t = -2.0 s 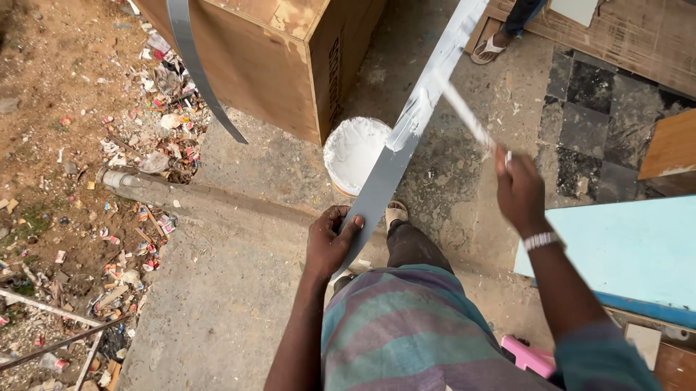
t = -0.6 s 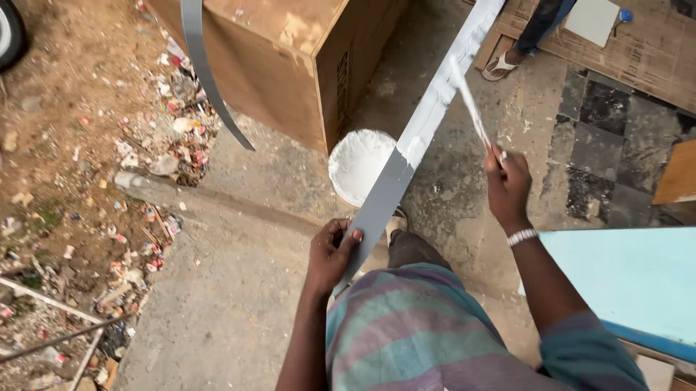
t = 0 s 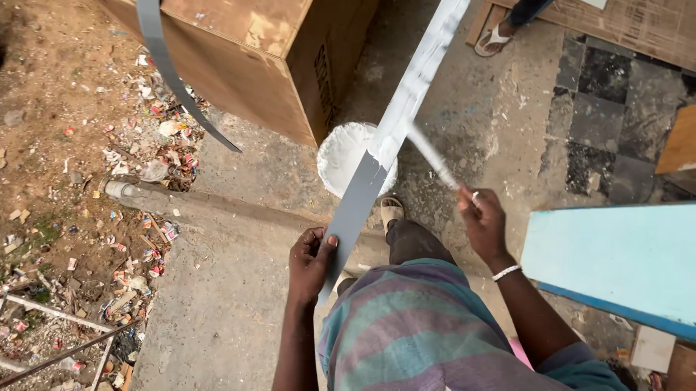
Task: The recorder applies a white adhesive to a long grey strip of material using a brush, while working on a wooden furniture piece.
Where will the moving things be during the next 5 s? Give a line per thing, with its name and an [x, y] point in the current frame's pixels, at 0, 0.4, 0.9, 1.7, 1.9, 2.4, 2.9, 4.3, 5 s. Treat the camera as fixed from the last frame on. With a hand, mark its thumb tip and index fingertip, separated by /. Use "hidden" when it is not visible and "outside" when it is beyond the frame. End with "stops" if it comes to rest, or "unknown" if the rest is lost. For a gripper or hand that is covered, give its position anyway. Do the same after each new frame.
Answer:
long grey laminate strip: [388, 141] [394, 141] [388, 140] [387, 144] [385, 144] [387, 152] [375, 156] [379, 153] [388, 153]
glue-coated wooden applicator stick: [459, 189] [497, 117] [491, 98] [469, 119] [456, 131] [435, 188] [438, 206] [449, 228] [466, 132]
left hand: [333, 237]/[333, 236] [333, 245]/[333, 244] [339, 247]/[338, 245] [346, 243]/[344, 241] [347, 238]/[346, 236] [354, 231]/[351, 230] [351, 225]/[350, 224] [358, 223]/[356, 216] [358, 248]/[356, 246]
right hand: [459, 200]/[462, 186] [501, 132]/[499, 119] [492, 111]/[491, 92] [467, 128]/[467, 114] [461, 141]/[460, 131] [437, 196]/[431, 182] [444, 214]/[439, 199] [454, 236]/[447, 216] [471, 143]/[468, 129]

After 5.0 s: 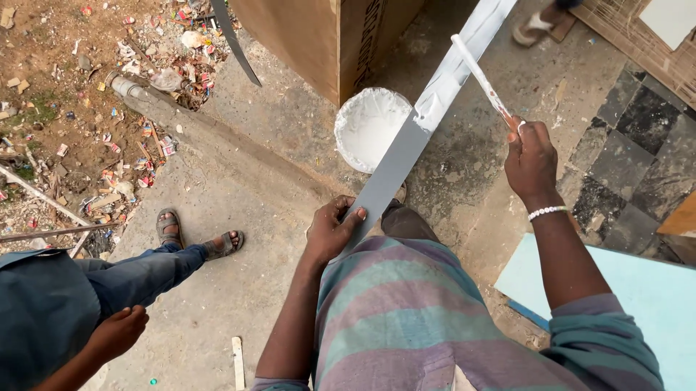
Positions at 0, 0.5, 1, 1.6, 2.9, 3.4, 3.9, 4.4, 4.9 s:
long grey laminate strip: [422, 122] [416, 123] [408, 120] [421, 115] [426, 119] [442, 121] [431, 127] [426, 127] [436, 126]
glue-coated wooden applicator stick: [511, 123] [457, 190] [462, 171] [512, 101] [463, 206] [516, 132] [454, 189] [470, 205] [520, 136]
left hand: [362, 211]/[360, 208] [367, 200]/[367, 196] [361, 196]/[363, 196] [367, 205]/[363, 201] [379, 182]/[381, 174] [387, 200]/[384, 194] [387, 193]/[385, 188] [386, 188]/[384, 182] [379, 205]/[375, 201]
right hand: [512, 136]/[514, 120] [463, 193]/[452, 180] [464, 181]/[461, 168] [512, 112]/[511, 100] [464, 217]/[466, 197] [518, 144]/[520, 129] [463, 198]/[457, 185] [476, 213]/[475, 199] [521, 146]/[520, 137]

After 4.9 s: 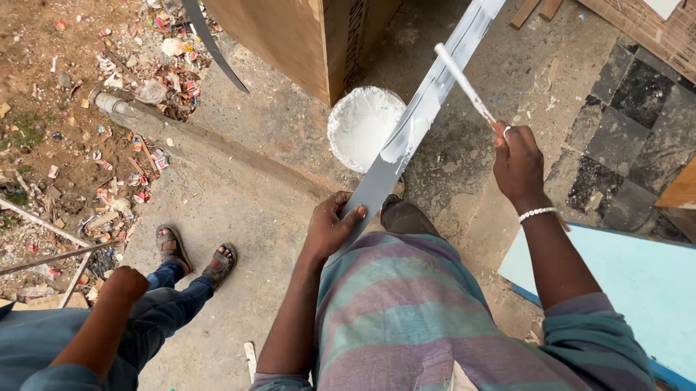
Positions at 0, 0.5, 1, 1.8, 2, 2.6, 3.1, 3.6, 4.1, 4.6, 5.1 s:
long grey laminate strip: [413, 126] [398, 129] [410, 135] [402, 145] [404, 139] [412, 136] [402, 144] [395, 145] [410, 119] [443, 103] [400, 127]
glue-coated wooden applicator stick: [498, 130] [438, 202] [452, 189] [461, 169] [449, 192] [453, 196] [474, 178] [449, 197] [449, 192] [454, 205] [389, 137]
left hand: [363, 209]/[358, 205] [359, 205]/[356, 197] [364, 207]/[362, 202] [362, 214]/[362, 207] [368, 201]/[367, 196] [373, 198]/[373, 192] [366, 217]/[361, 214] [379, 200]/[372, 200] [370, 201]/[365, 197] [384, 196]/[373, 192] [372, 169]/[367, 166]
right hand: [499, 141]/[499, 131] [442, 208]/[435, 194] [452, 203]/[451, 185] [463, 177]/[458, 164] [454, 203]/[445, 188] [454, 205]/[451, 187] [477, 186]/[475, 170] [458, 209]/[449, 195] [455, 207]/[452, 190] [463, 218]/[457, 209] [380, 135]/[380, 135]

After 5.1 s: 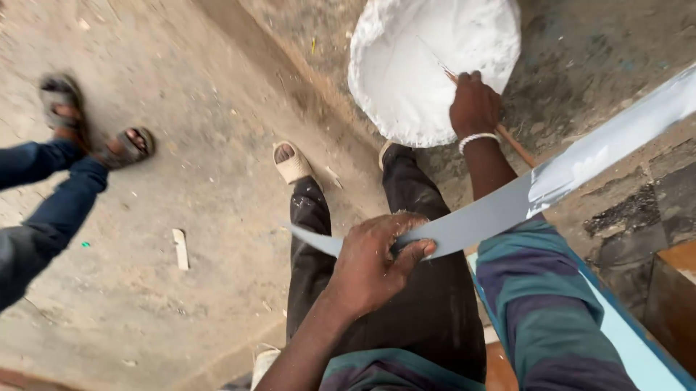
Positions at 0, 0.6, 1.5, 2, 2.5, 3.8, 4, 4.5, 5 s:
long grey laminate strip: [522, 198] [529, 196] [501, 255] [489, 260] [503, 246] [485, 275] [487, 280] [471, 284] [470, 297]
glue-coated wooden applicator stick: [473, 100] [466, 168] [475, 225] [491, 262] [548, 280] [597, 341] [621, 328] [497, 362] [486, 330]
left hand: [431, 246]/[424, 224] [421, 240]/[414, 218] [384, 309]/[373, 278] [384, 314]/[361, 265] [378, 281]/[381, 251] [386, 307]/[396, 277] [383, 321]/[396, 289] [389, 322]/[401, 287] [376, 328]/[390, 303]
right hand: [461, 92]/[460, 90] [457, 171]/[460, 167] [478, 231]/[475, 223] [496, 270]/[486, 262] [533, 295]/[556, 267] [579, 365]/[602, 337] [611, 332]/[632, 317] [492, 366]/[498, 348] [474, 337]/[493, 322]

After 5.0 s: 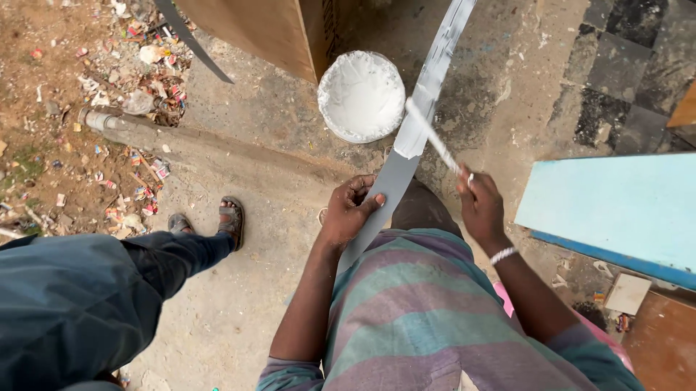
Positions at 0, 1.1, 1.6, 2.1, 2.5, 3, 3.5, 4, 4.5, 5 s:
long grey laminate strip: [411, 136] [393, 117] [399, 126] [385, 123] [415, 117] [386, 153] [383, 157] [412, 120] [416, 161] [413, 168]
glue-coated wooden applicator stick: [462, 176] [472, 137] [454, 150] [460, 198] [481, 130] [451, 170] [455, 215] [463, 151] [470, 175] [494, 243]
left hand: [383, 198]/[383, 183] [370, 191]/[369, 174] [372, 205]/[370, 190] [358, 205]/[361, 191] [370, 234]/[371, 226] [366, 219]/[367, 208] [362, 226]/[363, 220] [383, 227]/[382, 218] [394, 228]/[391, 216] [390, 253]/[385, 244]
right hand: [461, 187]/[461, 168] [470, 142]/[466, 127] [447, 163]/[448, 143] [465, 200]/[463, 187] [475, 135]/[474, 120] [443, 182]/[441, 165] [453, 218]/[449, 201] [459, 155]/[457, 144] [468, 185]/[465, 166] [496, 250]/[490, 232]

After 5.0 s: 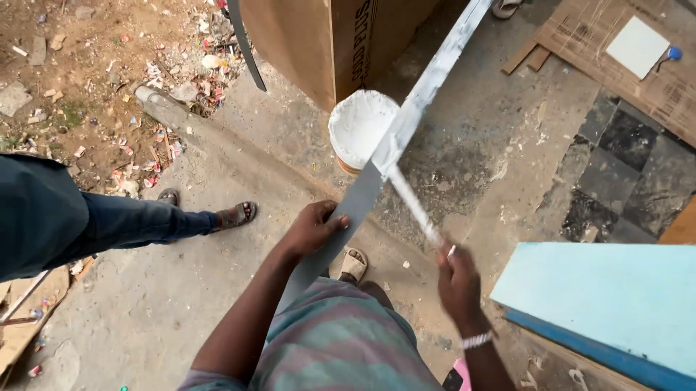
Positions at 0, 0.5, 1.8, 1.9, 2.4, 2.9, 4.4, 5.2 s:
long grey laminate strip: [387, 152] [367, 162] [353, 202] [343, 202] [345, 205] [343, 196] [355, 189] [345, 189]
glue-coated wooden applicator stick: [442, 243] [428, 192] [451, 204] [445, 182] [400, 233] [394, 228] [391, 238] [408, 319]
left hand: [346, 220]/[346, 216] [326, 224]/[330, 217] [305, 253]/[316, 236] [304, 252]/[316, 233] [325, 234]/[334, 216] [319, 229]/[328, 214] [325, 236]/[331, 221] [294, 247]/[305, 230]
right hand: [441, 249]/[441, 233] [420, 192]/[421, 182] [444, 197]/[447, 192] [440, 187]/[443, 180] [396, 237]/[395, 223] [393, 237]/[397, 218] [388, 243]/[391, 225] [411, 321]/[402, 328]

